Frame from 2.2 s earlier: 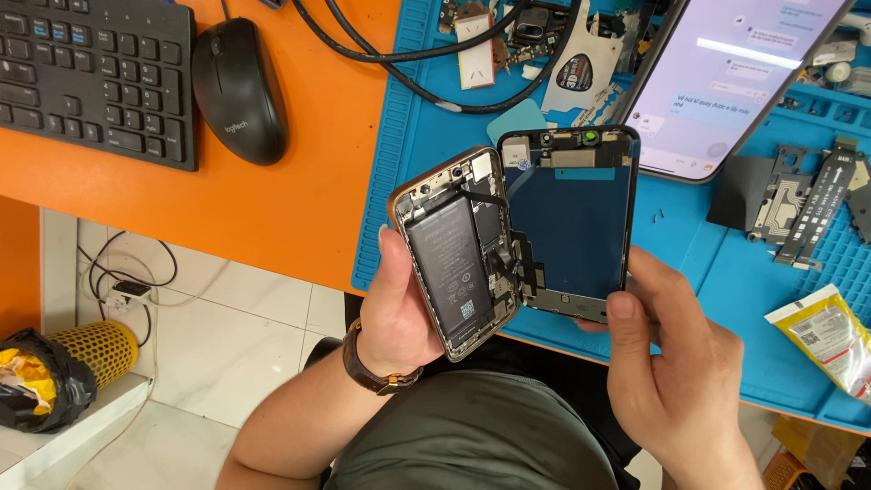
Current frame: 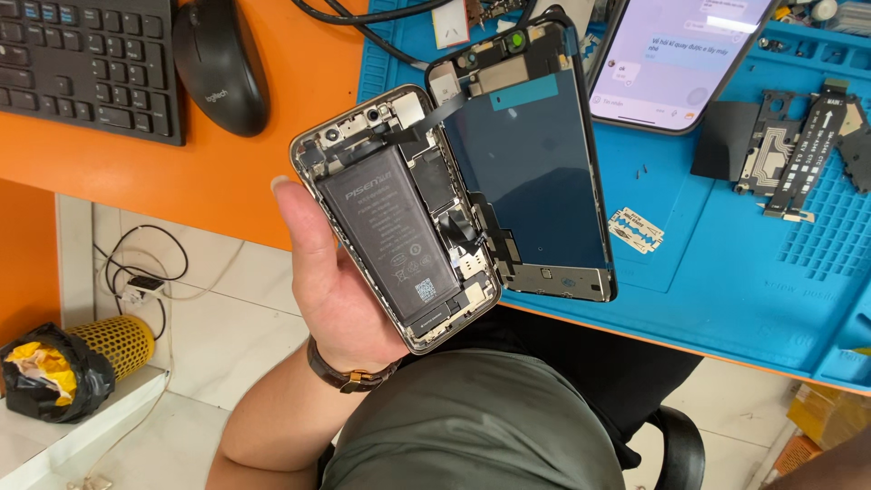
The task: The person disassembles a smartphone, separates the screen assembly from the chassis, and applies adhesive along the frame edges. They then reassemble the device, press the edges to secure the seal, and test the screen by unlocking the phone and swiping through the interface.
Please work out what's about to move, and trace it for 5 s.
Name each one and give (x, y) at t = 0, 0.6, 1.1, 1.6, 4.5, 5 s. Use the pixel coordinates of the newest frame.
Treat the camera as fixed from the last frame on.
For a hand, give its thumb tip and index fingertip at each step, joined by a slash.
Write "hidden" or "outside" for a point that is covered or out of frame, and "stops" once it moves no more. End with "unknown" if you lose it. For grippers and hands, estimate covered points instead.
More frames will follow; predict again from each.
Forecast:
gold smartphone with detachable screen: (401, 222) (371, 219) (350, 217) (383, 228) hidden (387, 225)
small blue glue cap: hidden outside outside outside (860, 241) (860, 241)

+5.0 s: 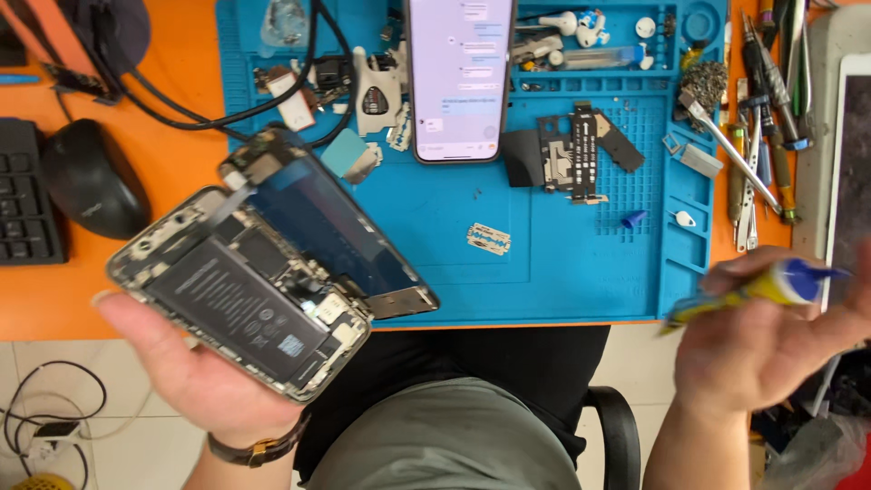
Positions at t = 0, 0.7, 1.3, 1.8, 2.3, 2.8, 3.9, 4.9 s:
gold smartphone with detachable screen: (245, 294) (246, 296) (250, 299) (250, 301) (263, 304) (263, 307) (280, 311) (328, 297)
yellow T7000 glue tube: (749, 293) (667, 289) (592, 294) (580, 283) (655, 322) (667, 325) (719, 341) (498, 387)
left hand: (118, 306)/(212, 208) (117, 308)/(209, 213) (118, 319)/(203, 210) (116, 323)/(201, 212) (133, 317)/(236, 221) (141, 315)/(254, 227) (166, 312)/(276, 231) (246, 339)/(296, 249)
right hand: (765, 311)/(843, 270) (676, 285)/(739, 319) (613, 298)/(637, 254) (581, 322)/(616, 273) (659, 357)/(670, 329) (663, 362)/(678, 334) (758, 365)/(767, 339) (468, 378)/(479, 337)

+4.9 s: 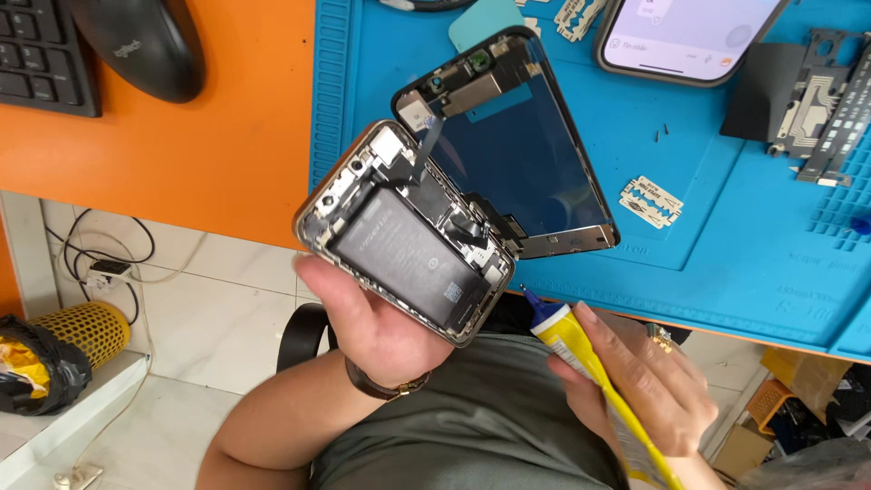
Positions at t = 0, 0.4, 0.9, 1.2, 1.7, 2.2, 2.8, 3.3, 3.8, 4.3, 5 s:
gold smartphone with detachable screen: (408, 234) (413, 235) (415, 239) (416, 241) (415, 239) (415, 238) (417, 240) (417, 237) (419, 243) (426, 260) (438, 293)
yellow T7000 glue tube: (599, 388) (565, 368) (563, 364) (559, 357) (558, 357) (562, 361) (559, 361) (559, 362) (561, 365) (565, 372) (563, 377)
left hand: (305, 273)/(374, 159) (321, 290)/(379, 172) (323, 301)/(375, 177) (324, 306)/(372, 182) (324, 300)/(383, 179) (327, 293)/(386, 176) (327, 299)/(387, 175) (328, 293)/(387, 175) (331, 302)/(387, 180) (340, 335)/(382, 208) (363, 411)/(423, 210)
right hand: (557, 362)/(587, 321) (534, 333)/(563, 300) (533, 322)/(564, 290) (529, 317)/(559, 285) (532, 315)/(558, 283) (542, 319)/(561, 289) (539, 318)/(559, 289) (541, 313)/(558, 292) (545, 316)/(562, 296) (548, 323)/(564, 301) (549, 328)/(566, 299)

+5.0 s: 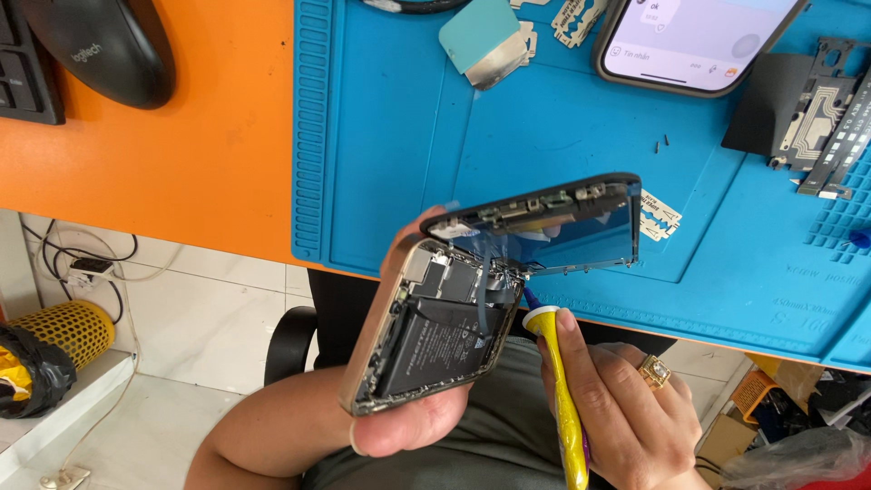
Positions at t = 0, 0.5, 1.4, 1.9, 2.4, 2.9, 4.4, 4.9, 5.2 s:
gold smartphone with detachable screen: (435, 320) (444, 347) (410, 279) (386, 277) (422, 357) (431, 383) (387, 290) (364, 346) (268, 417)
yellow T7000 glue tube: (562, 397) (561, 400) (788, 469) (777, 444) (586, 399) (559, 398) (841, 454) outside outside
left hand: (358, 448)/(418, 231) (390, 489)/(434, 251) (303, 337)/(412, 183) (253, 364)/(338, 200) outside/(387, 291) outside/(386, 304) (264, 388)/(315, 195) (162, 366)/(304, 209) (29, 468)/(192, 261)
right hand: (547, 345)/(566, 317) (549, 348)/(570, 322) outside/(719, 424) (746, 441)/(688, 400) (555, 352)/(575, 333) (530, 336)/(547, 316) (740, 456)/(676, 442) outside outside

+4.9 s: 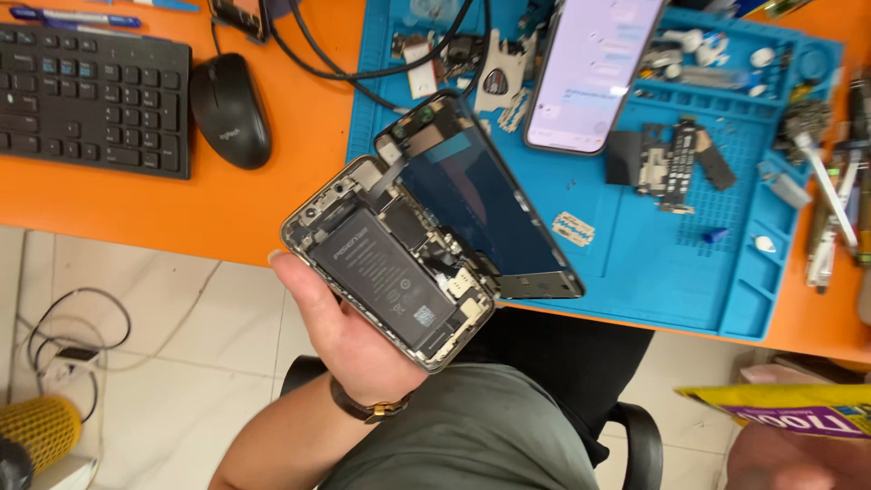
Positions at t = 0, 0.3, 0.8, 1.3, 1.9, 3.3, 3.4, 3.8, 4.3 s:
gold smartphone with detachable screen: (392, 264) (342, 293) (231, 296) (163, 300) (334, 289) (403, 315) (402, 318) (411, 337) (424, 320)
yellow T7000 glue tube: (789, 411) (811, 384) (597, 282) (428, 238) hidden (426, 236) stops
left hand: (283, 270)/(367, 186) (225, 301)/(321, 199) (103, 330)/(179, 208) (31, 337)/(105, 217) (255, 290)/(354, 222) (319, 385)/(430, 247) (325, 397)/(434, 255) (326, 442)/(441, 272) (401, 392)/(410, 265)
right hand: (776, 420)/(820, 378) (801, 394)/(863, 416) (595, 305)/(624, 274) (424, 237)/(429, 192) (480, 341)/(471, 260) (417, 392)/(485, 311) (420, 386)/(466, 323) (429, 387)/(445, 337) (443, 363)/(457, 317)

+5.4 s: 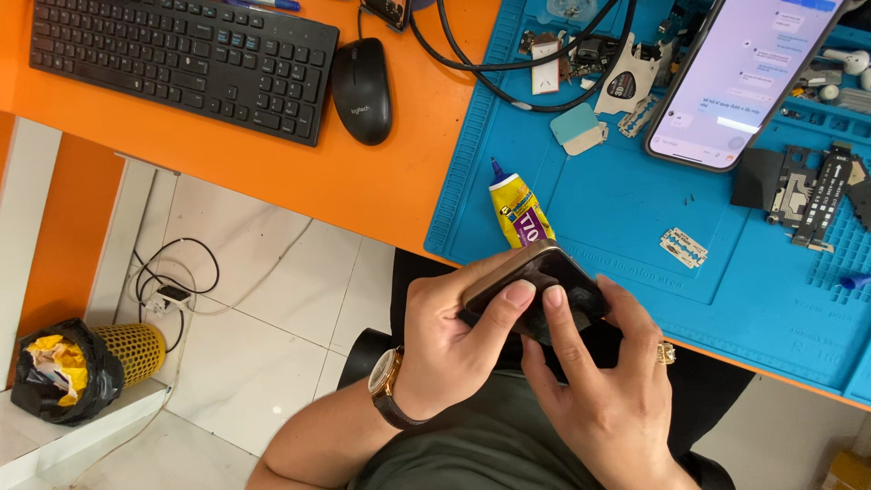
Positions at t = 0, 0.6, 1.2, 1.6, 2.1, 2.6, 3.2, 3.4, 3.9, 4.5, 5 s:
gold smartphone with detachable screen: (538, 293) (557, 302) (564, 346) (570, 349) (573, 349) (595, 356) (589, 376) (580, 379) (608, 395) (610, 384) (602, 397)
left hand: (528, 297)/(536, 254) (519, 303)/(552, 255) (472, 330)/(522, 303) (510, 354)/(530, 337) (530, 360)/(516, 370) (560, 358)/(572, 330) (550, 387)/(557, 351) (575, 411)/(585, 351) (597, 415)/(608, 375) (602, 383)/(609, 369) (600, 399)/(604, 400)
right hand: (536, 335)/(554, 299) (549, 349)/(580, 303) (619, 384)/(625, 353) (648, 388)/(626, 356) (647, 387)/(621, 368) (653, 380)/(630, 346) (631, 391)/(622, 370) (605, 405)/(600, 372) (649, 411)/(636, 386) (638, 383)/(631, 375) (622, 403)/(616, 387)

